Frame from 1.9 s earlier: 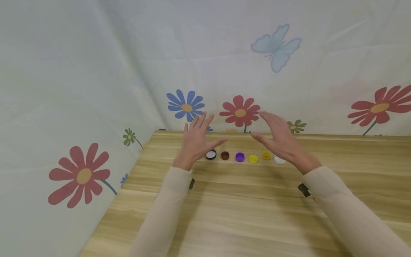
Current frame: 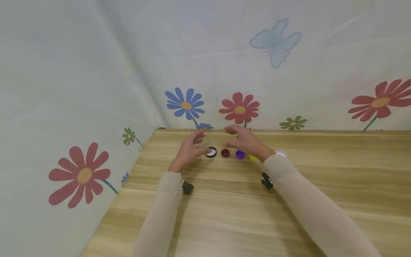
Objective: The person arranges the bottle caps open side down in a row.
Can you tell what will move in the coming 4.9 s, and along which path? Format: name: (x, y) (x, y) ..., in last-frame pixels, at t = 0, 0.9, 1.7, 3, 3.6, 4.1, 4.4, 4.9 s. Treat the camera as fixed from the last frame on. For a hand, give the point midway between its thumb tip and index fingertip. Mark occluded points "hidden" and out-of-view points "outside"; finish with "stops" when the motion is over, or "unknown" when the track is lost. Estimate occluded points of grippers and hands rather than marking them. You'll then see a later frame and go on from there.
black bottle cap: (211, 152) (211, 152) (211, 152) (208, 144) stops
left hand: (205, 139) (205, 147) (205, 151) (202, 144) stops
right hand: (219, 137) (212, 146) (208, 150) (207, 143) (209, 144) stops

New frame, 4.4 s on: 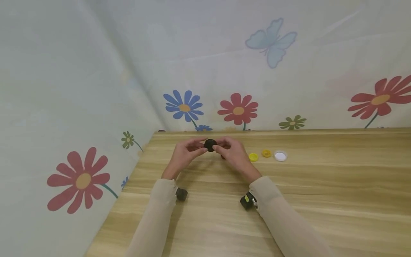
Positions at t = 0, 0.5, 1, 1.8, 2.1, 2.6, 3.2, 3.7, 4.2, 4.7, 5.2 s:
black bottle cap: (210, 145) (210, 146) (208, 149) (208, 157) (208, 161) (208, 163) (209, 164) stops
left hand: (203, 144) (204, 146) (204, 149) (203, 157) (203, 161) (203, 163) (204, 163) (205, 162) (208, 155) (215, 148) (217, 150)
right hand: (209, 145) (209, 143) (207, 149) (207, 158) (207, 162) (208, 163) (209, 164) (210, 164) (215, 155) (222, 145) (224, 147)

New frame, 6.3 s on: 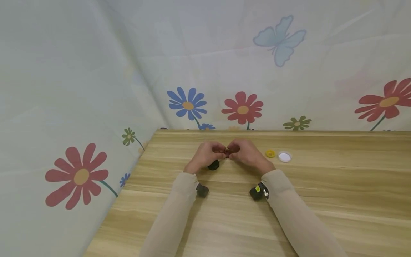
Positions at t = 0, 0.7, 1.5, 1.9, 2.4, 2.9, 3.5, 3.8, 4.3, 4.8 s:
brown bottle cap: (227, 152) (227, 147) (230, 144) (230, 144) (231, 144) (230, 146) (229, 152) (228, 156) (228, 159) (228, 162)
left hand: (222, 152) (222, 148) (225, 145) (225, 145) (227, 145) (225, 147) (224, 153) (224, 157) (223, 160) (223, 162)
right hand: (224, 152) (224, 147) (228, 144) (228, 144) (228, 143) (227, 146) (226, 153) (225, 156) (225, 159) (224, 162)

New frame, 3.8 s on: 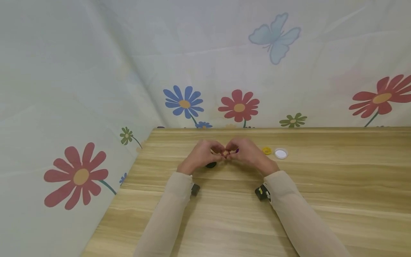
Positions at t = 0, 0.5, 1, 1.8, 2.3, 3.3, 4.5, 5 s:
brown bottle cap: (225, 153) (225, 157) (225, 160) stops
left hand: (221, 155) (220, 158) (220, 160) (222, 156) (230, 148) (233, 151) (233, 146) (233, 146)
right hand: (222, 154) (222, 157) (221, 160) (223, 156) (234, 149) (237, 151) (238, 146) (237, 147)

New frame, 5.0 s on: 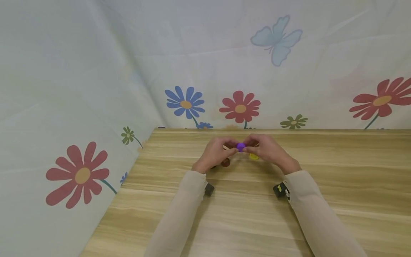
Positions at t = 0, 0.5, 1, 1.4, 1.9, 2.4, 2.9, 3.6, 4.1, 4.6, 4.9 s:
purple bottle cap: (241, 147) (241, 147) (240, 148) (241, 149) (240, 152) (240, 156) (239, 159) (240, 161) stops
left hand: (234, 147) (234, 146) (235, 148) (236, 150) (234, 152) (234, 156) (234, 158) (234, 160) (234, 158) (240, 153) (243, 152)
right hand: (238, 148) (238, 146) (237, 148) (238, 150) (236, 153) (235, 156) (236, 158) (235, 160) (235, 158) (240, 153) (244, 152)

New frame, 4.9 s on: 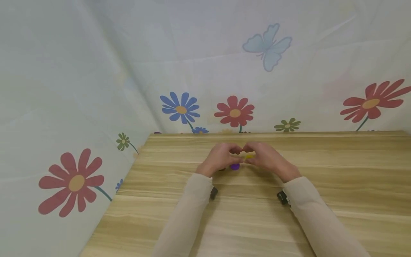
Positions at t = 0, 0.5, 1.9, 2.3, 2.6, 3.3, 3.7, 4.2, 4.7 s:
left hand: (238, 155) (242, 155) (242, 158) (242, 157) (242, 153) (243, 151) (244, 149) (243, 149) (243, 152)
right hand: (239, 155) (246, 155) (245, 159) (245, 157) (245, 154) (247, 152) (248, 149) (248, 149) (247, 152)

